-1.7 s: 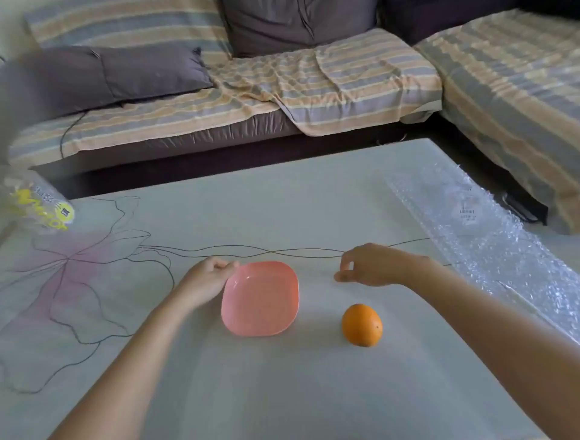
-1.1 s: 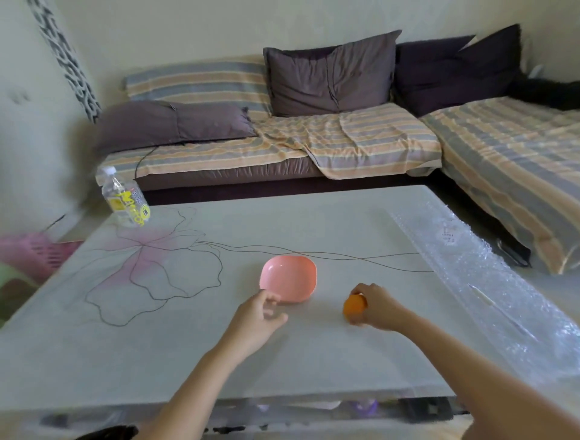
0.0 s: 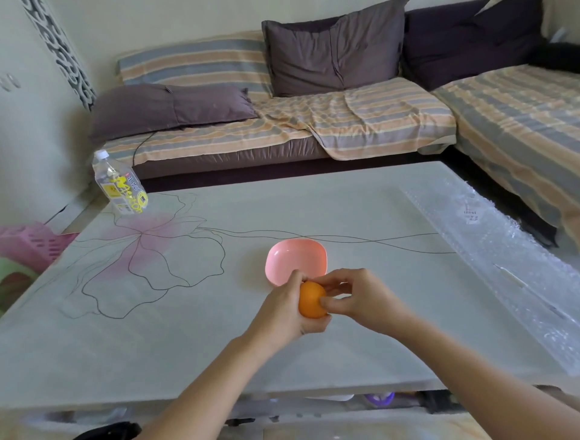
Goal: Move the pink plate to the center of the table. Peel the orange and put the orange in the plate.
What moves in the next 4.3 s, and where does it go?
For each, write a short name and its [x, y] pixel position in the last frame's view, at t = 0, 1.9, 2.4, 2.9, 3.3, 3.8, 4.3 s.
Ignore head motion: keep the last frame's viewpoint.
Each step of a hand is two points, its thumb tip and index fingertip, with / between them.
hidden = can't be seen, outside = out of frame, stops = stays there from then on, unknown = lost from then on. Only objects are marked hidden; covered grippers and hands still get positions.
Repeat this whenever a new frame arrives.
orange: [314, 299] [321, 281] [320, 271] [322, 280] [326, 278] [325, 270] [330, 279]
left hand: [331, 317]/[315, 287] [341, 297]/[326, 261] [342, 289]/[331, 262] [329, 258]/[336, 274] [318, 255]/[334, 283] [318, 249]/[326, 270] [325, 259]/[338, 283]
right hand: [321, 302]/[309, 286] [333, 280]/[318, 263] [334, 268]/[322, 256] [320, 291]/[337, 268] [323, 293]/[341, 274] [322, 285]/[346, 268] [323, 292]/[353, 277]

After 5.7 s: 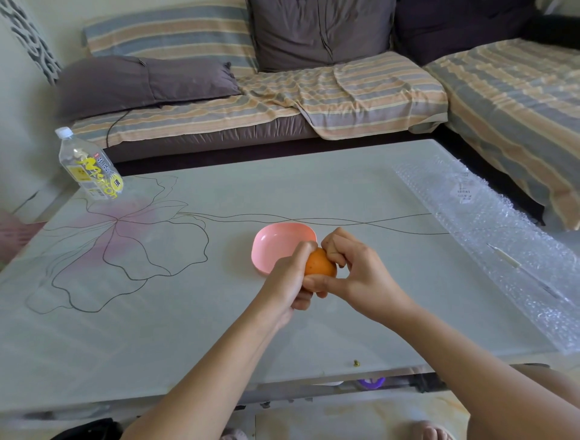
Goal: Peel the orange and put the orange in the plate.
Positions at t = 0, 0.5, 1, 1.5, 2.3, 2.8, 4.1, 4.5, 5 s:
left hand: [315, 245]/[331, 276] [315, 248]/[331, 276] [310, 248]/[315, 270] [315, 248]/[318, 270] [315, 248]/[321, 271] [308, 240]/[321, 255] [315, 247]/[313, 269] [317, 248]/[313, 273] [311, 242]/[317, 262]
right hand: [306, 278]/[346, 264] [307, 280]/[349, 266] [302, 286]/[344, 266] [304, 287]/[349, 264] [303, 288]/[349, 268] [304, 276]/[336, 257] [300, 286]/[345, 265] stops

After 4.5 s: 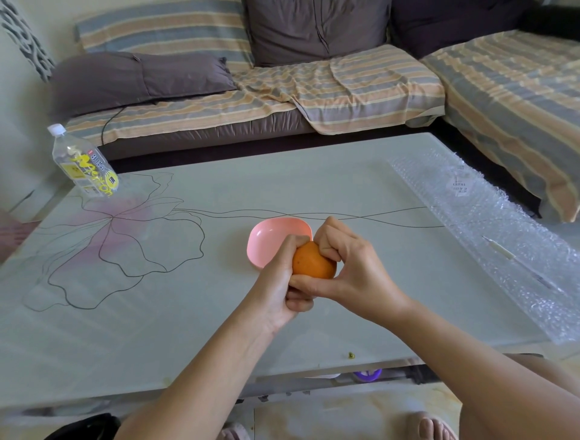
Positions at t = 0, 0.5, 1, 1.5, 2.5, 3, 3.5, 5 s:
orange: [314, 261] [307, 259] [309, 266] [315, 266] [309, 255] [304, 268] [305, 283] [299, 313]
left hand: [310, 242]/[306, 266] [304, 236]/[310, 256] [308, 241]/[310, 265] [310, 242]/[314, 268] [309, 242]/[320, 240] [331, 287]/[312, 249] [315, 306]/[315, 264] [320, 337]/[312, 296]
right hand: [293, 279]/[337, 259] [296, 281]/[334, 260] [295, 284]/[341, 268] [300, 287]/[348, 272] [321, 258]/[320, 232] [313, 277]/[309, 257] [324, 278]/[338, 289] [348, 349]/[350, 343]

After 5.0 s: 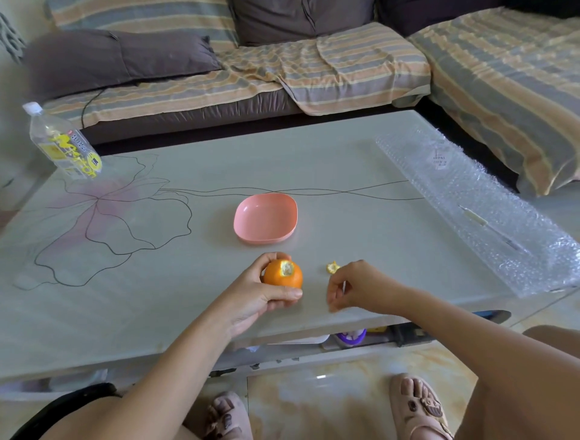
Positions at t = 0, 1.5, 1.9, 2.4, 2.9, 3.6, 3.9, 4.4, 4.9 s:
orange: [283, 277] [310, 279] [309, 272] [312, 259] [298, 256] [297, 256] [299, 258] [302, 250] [295, 246]
small strip of orange peel: hidden hidden hidden [324, 238] hidden hidden hidden hidden [329, 259]
left hand: [302, 297]/[295, 261] [329, 300]/[320, 293] [331, 294]/[321, 274] [334, 285]/[323, 245] [325, 277]/[308, 244] [319, 276]/[307, 242] [319, 279]/[308, 243] [329, 270]/[311, 237] [303, 231]/[303, 226]
right hand: [331, 310]/[332, 305] [324, 267]/[311, 268] [318, 254]/[308, 260] [327, 234]/[328, 250] [306, 257]/[298, 243] [307, 253]/[295, 239] [313, 255]/[299, 243] [327, 243]/[318, 248] [340, 226]/[341, 248]

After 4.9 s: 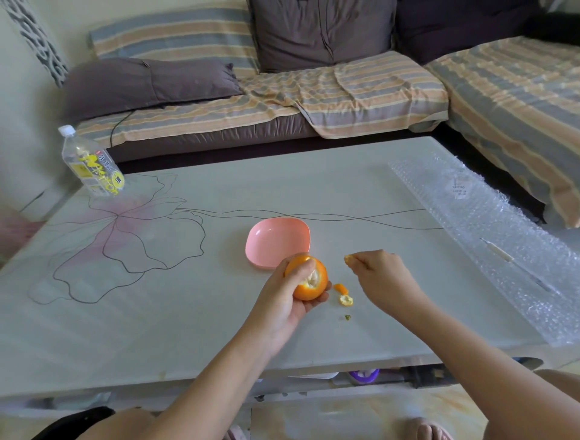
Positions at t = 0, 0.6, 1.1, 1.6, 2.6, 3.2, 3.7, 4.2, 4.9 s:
orange: [306, 278] [307, 273] [308, 259] [323, 252] [321, 276] [328, 286] [309, 279] [308, 282] [313, 281]
left hand: [316, 262]/[315, 257] [308, 247]/[317, 252] [321, 245]/[316, 243] [330, 235]/[333, 233] [308, 258]/[323, 268] [320, 267]/[337, 273] [305, 260]/[317, 265] [304, 266]/[313, 268] [309, 266]/[317, 264]
right hand: [353, 257]/[354, 280] [316, 276]/[310, 248] [321, 258]/[330, 270] [336, 253]/[338, 271] [367, 270]/[363, 284] [336, 281]/[343, 283] [328, 279]/[324, 284] [326, 280]/[326, 289] [337, 273]/[312, 272]

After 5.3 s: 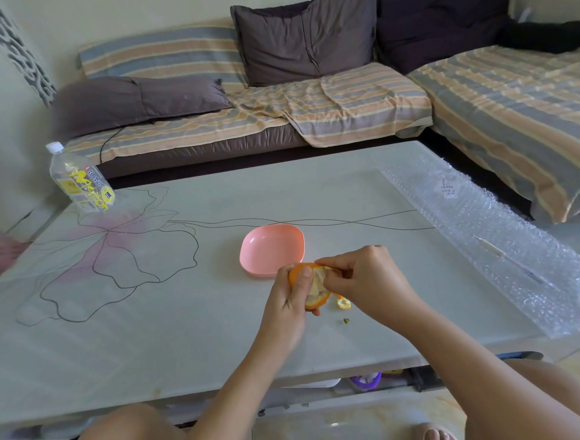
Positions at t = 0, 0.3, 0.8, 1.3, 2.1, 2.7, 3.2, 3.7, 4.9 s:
orange: [309, 286] [311, 284] [303, 281] [313, 286] [315, 292] [329, 293] [319, 276] [304, 273] [314, 283]
curled piece of orange peel: [332, 272] [335, 268] hidden hidden hidden hidden [347, 289] stops
large piece of orange peel: hidden hidden hidden hidden hidden [344, 276] [345, 247] [352, 274] hidden
left hand: [306, 267]/[315, 270] [297, 268]/[315, 271] [290, 268]/[304, 272] [306, 264]/[321, 275] [308, 275]/[317, 284] [324, 272]/[335, 288] [315, 257]/[342, 269] [296, 262]/[311, 267] [315, 266]/[319, 270]
right hand: [330, 273]/[306, 275] [334, 272]/[317, 265] [329, 256]/[329, 262] [323, 287]/[328, 291] [333, 285]/[338, 293] [345, 284]/[352, 296] [345, 250]/[330, 254] [347, 261]/[337, 250] [317, 296]/[327, 290]

